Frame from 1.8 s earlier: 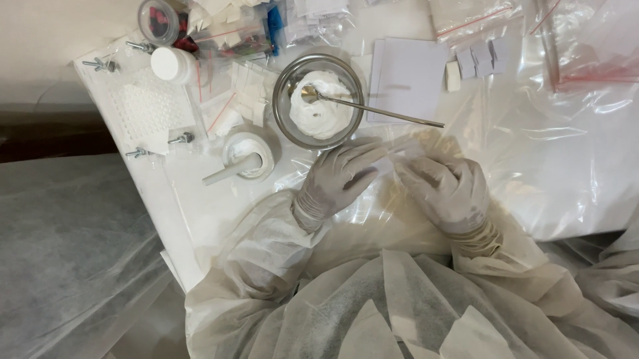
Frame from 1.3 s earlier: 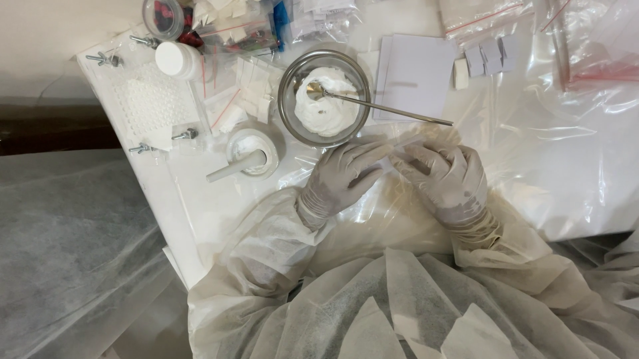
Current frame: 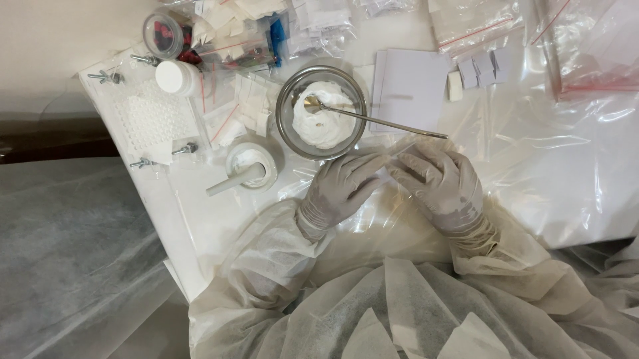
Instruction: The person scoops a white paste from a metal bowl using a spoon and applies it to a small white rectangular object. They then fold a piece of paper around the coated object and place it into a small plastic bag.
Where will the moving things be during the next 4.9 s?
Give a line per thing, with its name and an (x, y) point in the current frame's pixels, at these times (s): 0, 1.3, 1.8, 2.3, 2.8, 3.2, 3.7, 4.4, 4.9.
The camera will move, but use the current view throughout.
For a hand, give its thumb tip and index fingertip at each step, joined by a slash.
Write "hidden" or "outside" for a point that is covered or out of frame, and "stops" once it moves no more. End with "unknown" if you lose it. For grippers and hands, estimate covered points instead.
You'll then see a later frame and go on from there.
folded white paper wrapper: (391, 162) (404, 156) (399, 155) (382, 168) (391, 167) (390, 166) (393, 178) (385, 188) (393, 187)
left hand: (382, 177)/(384, 159) (388, 169)/(394, 160) (397, 169)/(380, 163) (388, 180)/(371, 172) (431, 244)/(392, 176) (420, 238)/(378, 176) (381, 216)/(385, 182) (380, 236)/(385, 189) (368, 257)/(372, 192)
right hand: (395, 177)/(403, 157) (432, 172)/(425, 155) (380, 219)/(387, 157) (378, 213)/(382, 156) (386, 208)/(379, 164) (387, 216)/(376, 162) (396, 229)/(407, 168) (384, 182)/(393, 177) (429, 178)/(438, 178)

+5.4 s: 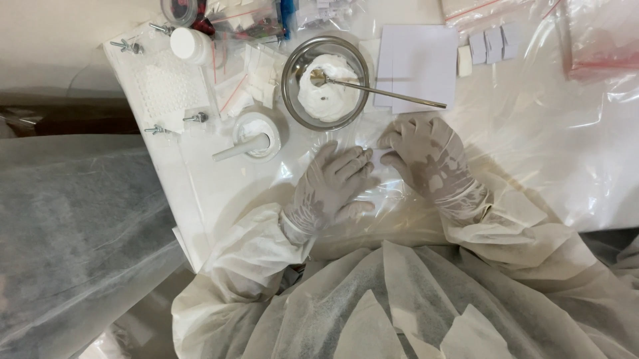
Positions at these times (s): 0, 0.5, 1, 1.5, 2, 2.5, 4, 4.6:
left hand: (373, 211)/(373, 163) (381, 160)/(374, 150) (377, 160)/(369, 153) (376, 158)/(366, 155) (374, 152)/(356, 159) (367, 153)/(360, 158) (373, 185)/(368, 159) (404, 209)/(376, 165)
right hand: (378, 161)/(393, 146) (392, 161)/(403, 148) (400, 158)/(407, 146) (401, 157)/(403, 149) (403, 158)/(406, 153) (406, 173)/(405, 159) (375, 211)/(385, 153) (383, 208)/(396, 153)

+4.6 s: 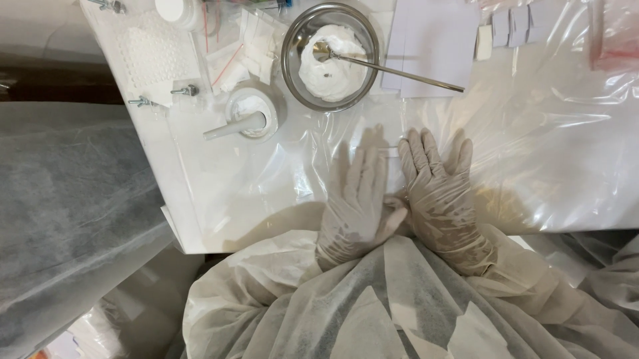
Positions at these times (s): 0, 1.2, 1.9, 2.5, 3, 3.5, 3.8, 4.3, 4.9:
folded white paper wrapper: (392, 154) (389, 162) (381, 157) (395, 163) (397, 158) (398, 161) (394, 159) (387, 149) (383, 142)
left hand: (407, 204)/(382, 156) (394, 212)/(384, 159) (377, 154)/(368, 155) (400, 147)/(389, 146) (388, 139)/(385, 135) (385, 157)/(394, 143) (383, 155)/(393, 141) (388, 149)/(382, 135) (388, 144)/(377, 129)
right hand: (385, 201)/(402, 144) (386, 162)/(393, 152) (388, 163)/(394, 151) (389, 161)/(392, 148) (389, 151)/(391, 146) (391, 151)/(390, 146) (395, 152)/(391, 141) (386, 156)/(383, 140) (384, 150)/(390, 136)

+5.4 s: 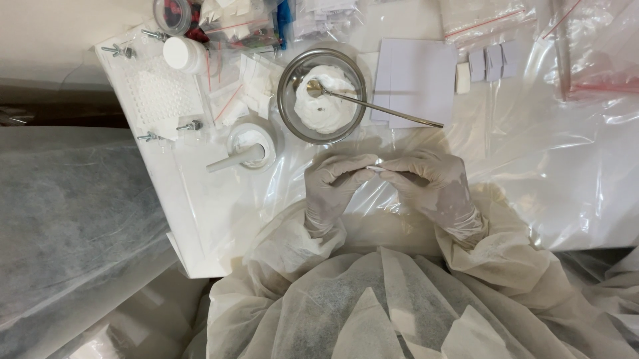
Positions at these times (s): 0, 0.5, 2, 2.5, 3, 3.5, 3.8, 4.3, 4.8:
folded white paper wrapper: (375, 168) (380, 171) (390, 193) (391, 175) (386, 172) (372, 177) (373, 175) (378, 175) (380, 181)
left hand: (377, 171)/(369, 158) (379, 177)/(377, 168) (375, 189)/(375, 178) (380, 185)/(377, 176) (378, 182)/(375, 174) (372, 177)/(371, 168) (373, 176)/(373, 164) (377, 184)/(375, 170) (380, 186)/(376, 178)
right hand: (381, 171)/(384, 163) (381, 176)/(380, 173) (376, 211)/(375, 180) (379, 173)/(385, 168) (383, 172)/(392, 162) (382, 178)/(377, 172) (374, 179)/(372, 170) (374, 179)/(375, 168) (375, 184)/(381, 171)

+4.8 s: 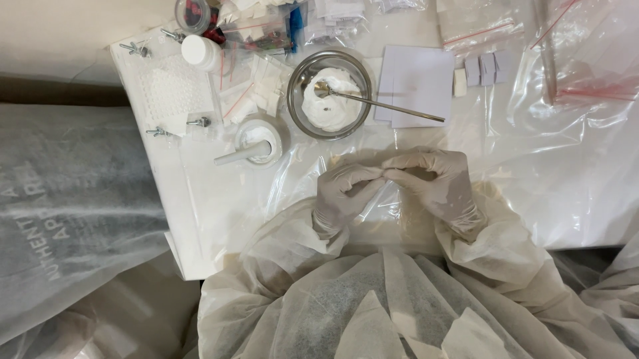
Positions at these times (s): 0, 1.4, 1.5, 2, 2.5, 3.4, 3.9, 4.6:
folded white paper wrapper: (384, 174) (390, 177) (390, 176) (393, 177) (393, 178) (398, 174) stops
right hand: (380, 175)/(386, 163) (390, 181)/(393, 166) (389, 181)/(393, 168) (393, 185)/(397, 166) (390, 185)/(392, 168) (391, 182)/(395, 167) (399, 177)/(400, 161) (404, 174)/(403, 161)

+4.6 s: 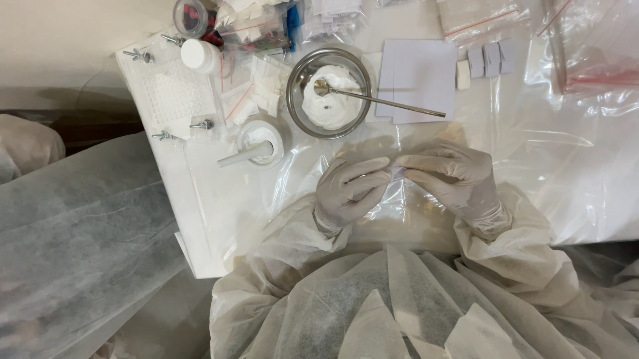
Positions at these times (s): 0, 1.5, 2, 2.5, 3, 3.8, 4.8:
folded white paper wrapper: (396, 173) (393, 173) (392, 176) (387, 176) (390, 175) (394, 179) (387, 184)
left hand: (384, 177)/(388, 179) (387, 185)/(394, 183) (389, 190)/(383, 177) (387, 182)/(379, 160) (391, 181)/(385, 162) (390, 178)/(386, 169) (387, 189)/(386, 183)
right hand: (402, 174)/(401, 160) (403, 180)/(398, 165) (394, 185)/(393, 169) (399, 185)/(393, 168) (400, 180)/(398, 166) (398, 185)/(398, 167) (400, 189)/(396, 179)

